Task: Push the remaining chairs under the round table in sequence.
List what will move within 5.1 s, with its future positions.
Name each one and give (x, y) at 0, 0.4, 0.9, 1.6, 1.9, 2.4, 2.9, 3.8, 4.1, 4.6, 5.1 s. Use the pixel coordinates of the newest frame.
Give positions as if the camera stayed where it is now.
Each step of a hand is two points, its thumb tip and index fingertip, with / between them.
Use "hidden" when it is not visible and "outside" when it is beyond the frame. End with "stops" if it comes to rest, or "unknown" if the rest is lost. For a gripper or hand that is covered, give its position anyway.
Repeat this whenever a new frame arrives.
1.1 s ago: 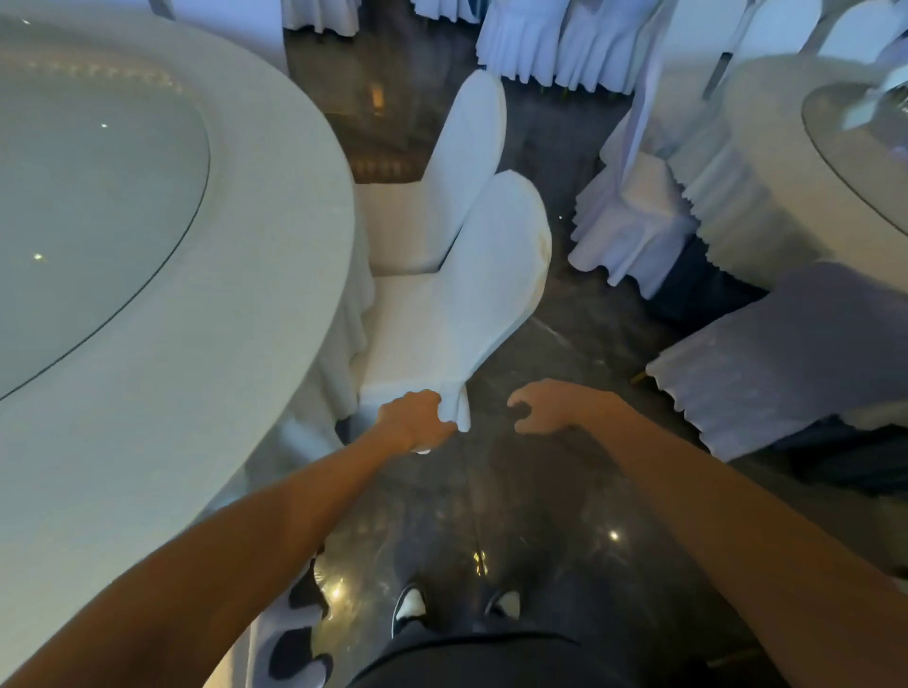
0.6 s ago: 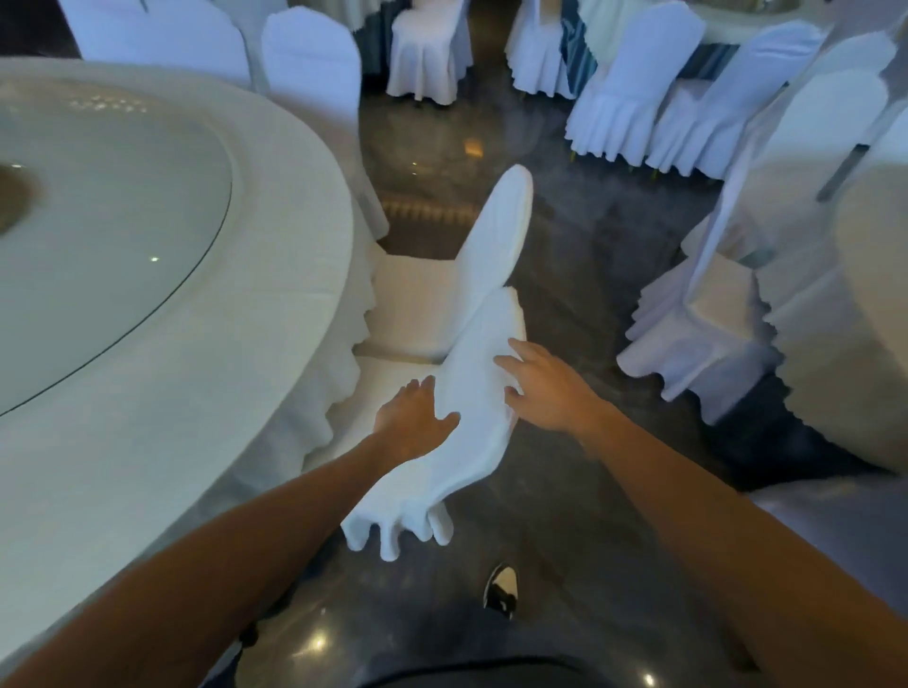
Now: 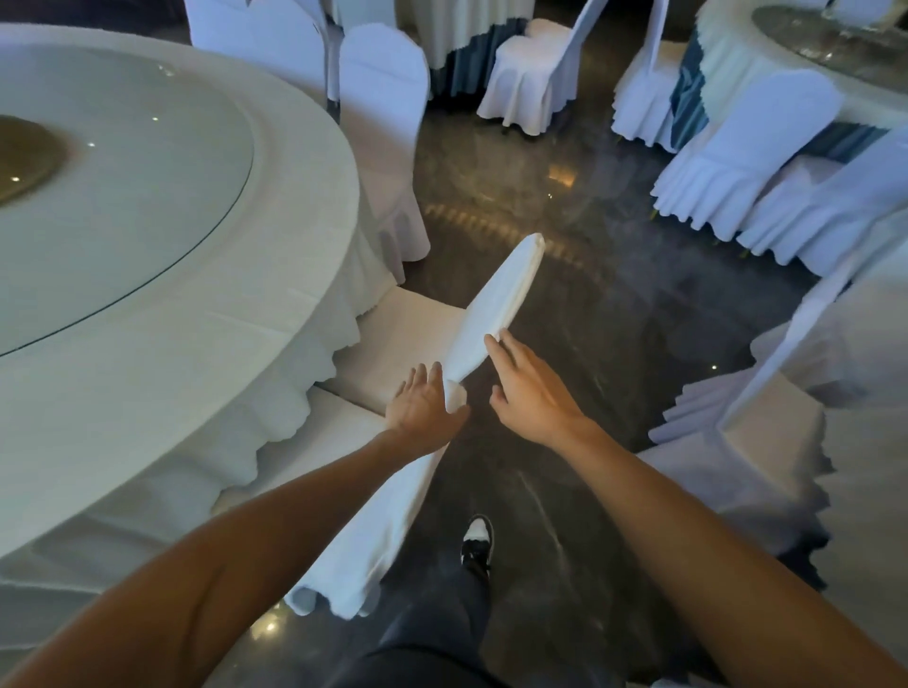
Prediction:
white covered banquet chair: (451, 333) (451, 333) (446, 336) (441, 335) (437, 333) (435, 337) stops
left hand: (475, 395)/(444, 357) (488, 348)/(451, 322) (479, 358)/(443, 362) (449, 409)/(440, 408) (451, 411)/(443, 408) (452, 405)/(445, 405) (455, 403)/(448, 404) (448, 395)/(443, 400) (449, 394)/(445, 400) stops
right hand: (492, 387)/(495, 331) (523, 325)/(508, 286) (514, 321)/(492, 318) (503, 320)/(497, 321) (499, 314)/(490, 316) (495, 320)/(489, 323) (494, 323)/(488, 324) (491, 319)/(485, 322) stops

